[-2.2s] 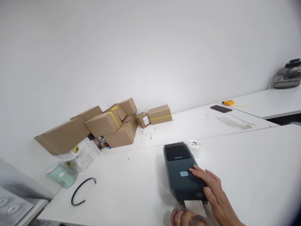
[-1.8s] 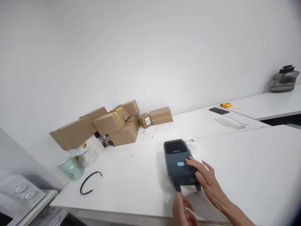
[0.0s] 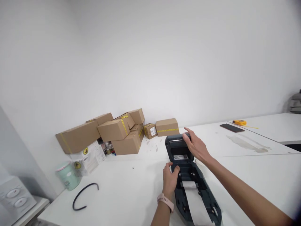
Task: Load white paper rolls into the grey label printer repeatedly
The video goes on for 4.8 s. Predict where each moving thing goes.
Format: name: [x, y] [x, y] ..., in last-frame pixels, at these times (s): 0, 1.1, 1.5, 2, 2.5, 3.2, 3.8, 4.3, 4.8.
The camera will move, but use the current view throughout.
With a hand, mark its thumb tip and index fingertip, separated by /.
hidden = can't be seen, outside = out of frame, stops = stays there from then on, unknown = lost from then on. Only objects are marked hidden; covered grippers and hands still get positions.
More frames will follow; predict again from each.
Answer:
small white paper roll: [189, 185] [188, 179] [232, 183] [224, 192] hidden hidden [223, 192] [213, 173] [212, 174]
large white paper roll: [203, 163] [203, 163] [203, 163] [203, 163] [199, 163] [187, 179] stops
right hand: [184, 134]/[184, 129] [193, 182]/[186, 175] [231, 188]/[228, 183] [207, 171]/[202, 156] [203, 172]/[192, 158] [185, 179]/[182, 172] [228, 201]/[226, 198] [214, 177]/[210, 173] [190, 129]/[186, 126]

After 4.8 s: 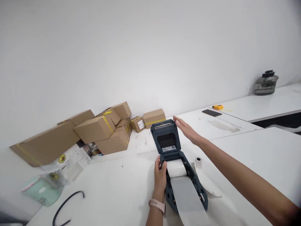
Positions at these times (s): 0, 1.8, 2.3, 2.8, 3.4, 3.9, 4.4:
grey label printer: [178, 169] [181, 178] stops
left hand: [164, 161]/[161, 156] [191, 214]/outside [194, 224]/outside [168, 194]/[161, 179] [174, 211]/[168, 203] [190, 213]/outside [164, 208]/[168, 208]
right hand: [176, 120]/[172, 117] [201, 192]/[189, 180] [196, 190]/[185, 181] [204, 189]/[190, 172] [197, 187]/[188, 177] [194, 190]/[182, 179] [189, 191]/[180, 182]

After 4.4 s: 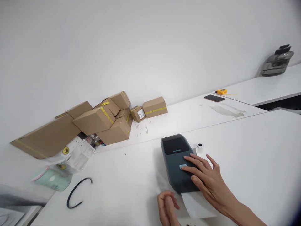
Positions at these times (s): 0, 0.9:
left hand: [167, 193]/[170, 192] [171, 183]/[162, 169]
right hand: [191, 177]/[182, 169] [204, 171]/[194, 155]

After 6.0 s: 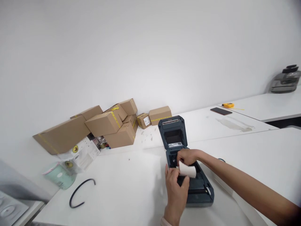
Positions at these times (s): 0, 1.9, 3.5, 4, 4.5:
grey label printer: [183, 164] [187, 172] [186, 172] [186, 172] [187, 169]
left hand: [185, 179]/[187, 176] [200, 216]/[186, 197] unknown
right hand: [184, 170]/[182, 168] [206, 195]/[192, 181] [205, 190]/[193, 179] [193, 185]/[188, 177] [201, 167]/[194, 148]

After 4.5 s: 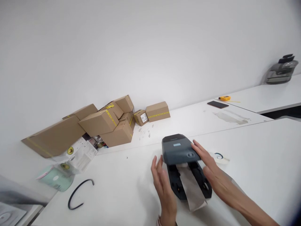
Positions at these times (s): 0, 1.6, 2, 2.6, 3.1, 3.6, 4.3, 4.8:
grey label printer: [185, 166] [183, 161] [183, 160] [182, 160] stops
small white paper roll: [182, 165] [197, 134] [196, 140] [195, 146] stops
large white paper roll: [220, 160] [220, 160] [220, 160] [218, 160] [200, 155] [180, 160] stops
left hand: [159, 168]/[155, 158] [167, 154]/[162, 145] [167, 154]/[162, 145] [167, 153]/[163, 145] [167, 154]/[163, 147] [166, 155]/[164, 148] [166, 176]/[162, 169] [193, 185]/[189, 170]
right hand: [199, 164]/[192, 145] [201, 134]/[192, 130] [196, 142]/[193, 138] [226, 154]/[211, 148] [214, 171]/[193, 151] [186, 167]/[176, 155] [178, 118]/[175, 119] [177, 115]/[170, 116]

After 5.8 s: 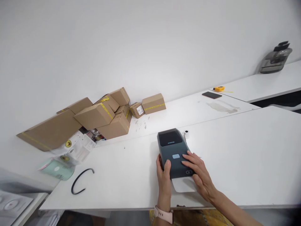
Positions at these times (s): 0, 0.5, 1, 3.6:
grey label printer: [175, 154] [175, 154] [177, 157] [170, 143]
left hand: [167, 160]/[161, 153] [170, 169]/[160, 163] [184, 184]/[185, 190] [157, 126]/[148, 118]
right hand: [193, 175]/[183, 163] [194, 172]/[183, 164] [195, 173]/[184, 164] [172, 114]/[172, 107]

